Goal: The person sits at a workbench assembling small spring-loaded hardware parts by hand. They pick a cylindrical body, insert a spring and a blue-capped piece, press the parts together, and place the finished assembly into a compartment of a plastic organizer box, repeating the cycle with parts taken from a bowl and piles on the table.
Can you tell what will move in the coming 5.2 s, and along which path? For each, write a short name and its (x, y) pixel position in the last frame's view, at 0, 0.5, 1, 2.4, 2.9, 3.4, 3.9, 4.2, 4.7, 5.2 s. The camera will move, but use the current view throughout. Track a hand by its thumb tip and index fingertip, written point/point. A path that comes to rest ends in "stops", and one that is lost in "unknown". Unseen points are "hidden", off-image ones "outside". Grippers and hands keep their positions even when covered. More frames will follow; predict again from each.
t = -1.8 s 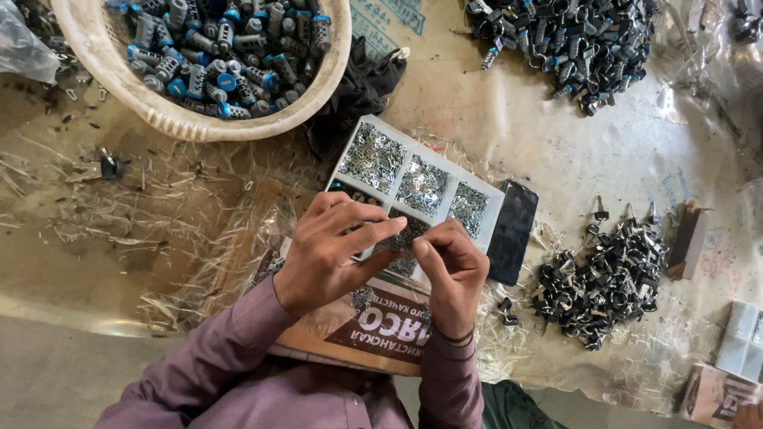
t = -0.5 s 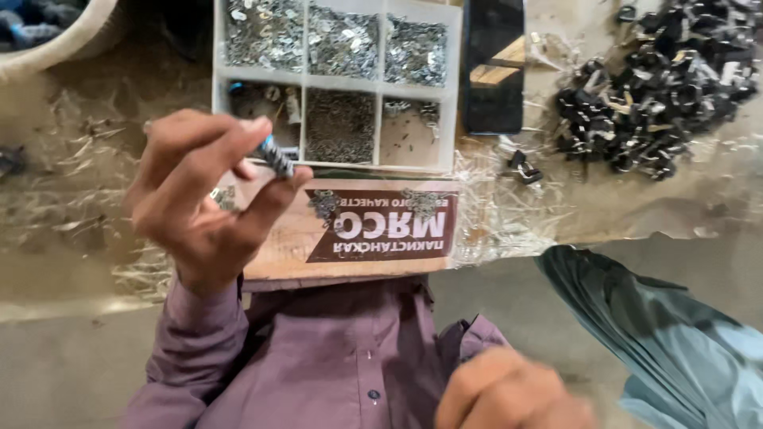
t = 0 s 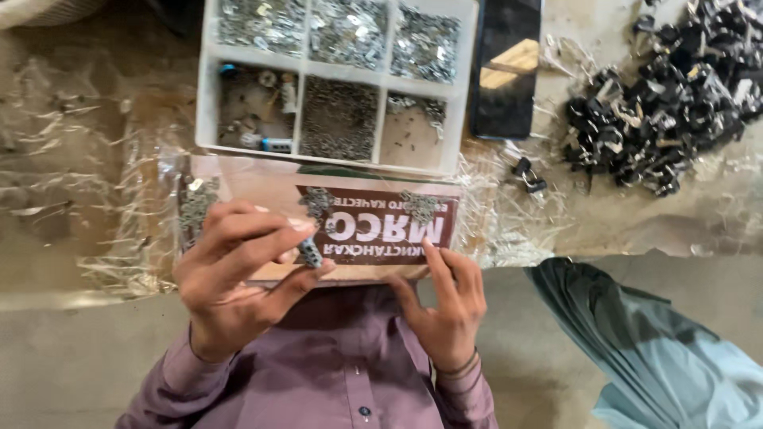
grey lock cylinder with blue cap: (309, 250) (376, 279) (387, 287) (394, 279) (289, 240) (331, 270) (384, 284) (389, 284) (392, 285) (382, 278)
left hand: (322, 264)/(298, 229) (382, 293)/(379, 255) (386, 307)/(391, 264) (387, 297)/(390, 265) (302, 259)/(281, 220) (336, 286)/(324, 247) (376, 301)/(382, 264) (379, 301)/(385, 262) (378, 297)/(391, 263) (374, 296)/(382, 261)
right hand: (397, 274)/(431, 238) (398, 290)/(407, 282) (408, 303)/(417, 299) (407, 285)/(413, 273) (349, 271)/(361, 245) (373, 296)/(375, 292) (402, 296)/(415, 297) (406, 281)/(441, 287) (408, 281)/(444, 295) (405, 269)/(433, 241)

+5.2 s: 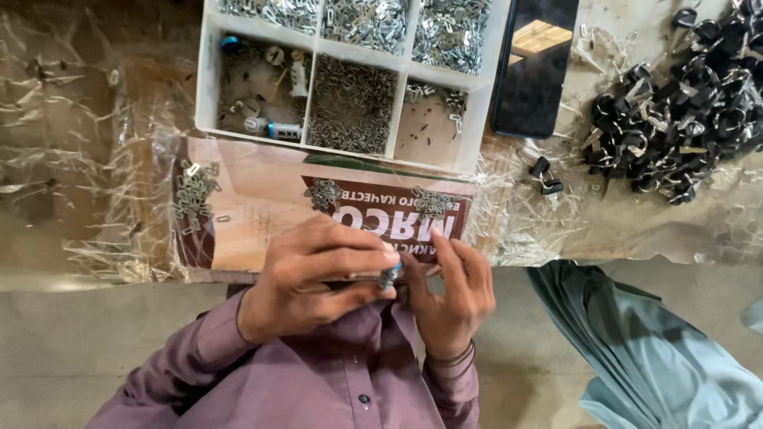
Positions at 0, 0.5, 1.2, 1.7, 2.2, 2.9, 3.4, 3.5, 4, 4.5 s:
grey lock cylinder with blue cap: (389, 275) (397, 276) (397, 275) (392, 267) (396, 264) (400, 274) (214, 235) (171, 242) (309, 275) (387, 282)
left hand: (378, 293)/(390, 259) (387, 295)/(399, 258) (385, 292)/(396, 255) (384, 280)/(393, 251) (383, 281)/(396, 245) (389, 289)/(401, 259) (235, 253)/(194, 219) (203, 259)/(144, 225) (319, 291)/(298, 258) (382, 300)/(384, 262)
right hand: (408, 262)/(440, 236) (411, 293)/(415, 283) (409, 272)/(418, 274) (404, 267)/(409, 259) (417, 280)/(432, 273) (411, 276)/(420, 258) (290, 270)/(289, 236) (266, 269)/(259, 221) (368, 296)/(374, 291) (405, 281)/(421, 287)

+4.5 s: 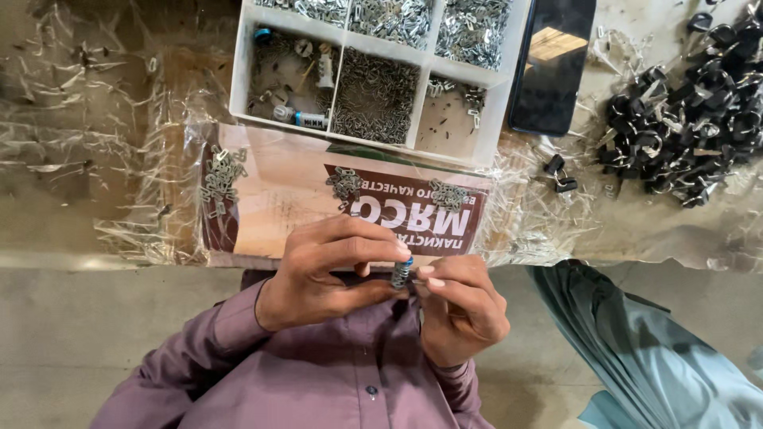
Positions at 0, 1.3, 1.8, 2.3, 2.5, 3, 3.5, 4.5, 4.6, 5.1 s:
grey lock cylinder with blue cap: (402, 273) (402, 269) (411, 269) (409, 270) (410, 266) (347, 236) (342, 239) (401, 271) (402, 270) (415, 270)
left hand: (397, 291)/(401, 252) (393, 286)/(403, 252) (401, 285)/(412, 249) (396, 285)/(407, 247) (397, 281)/(411, 249) (347, 258)/(337, 216) (340, 255)/(332, 217) (391, 289)/(400, 248) (391, 287)/(402, 249) (399, 289)/(416, 254)
right hand: (419, 274)/(436, 279) (418, 261)/(446, 219) (430, 277)/(435, 275) (419, 270)/(435, 273) (419, 273)/(423, 273) (374, 261)/(385, 236) (381, 291)/(376, 284) (412, 273)/(421, 273) (414, 272)/(421, 272) (426, 268)/(438, 245)

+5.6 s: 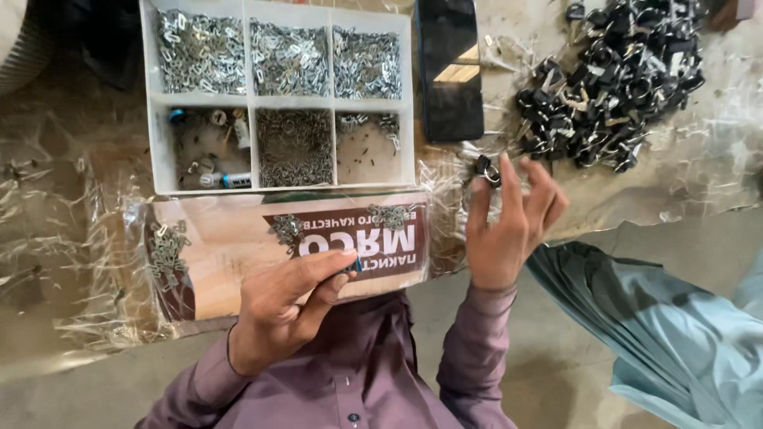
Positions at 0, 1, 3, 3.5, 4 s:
grey lock cylinder with blue cap: (352, 268) (357, 247) (329, 244) (295, 262) (318, 270)
pair of black-headed keys: (488, 172) (381, 243) (351, 242) (317, 251) (338, 263)
left hand: (339, 275)/(348, 255) (342, 256)/(345, 233) (324, 259)/(313, 238) (293, 272)/(278, 253) (314, 281)/(298, 267)
right hand: (477, 184)/(496, 165) (379, 251)/(378, 232) unknown

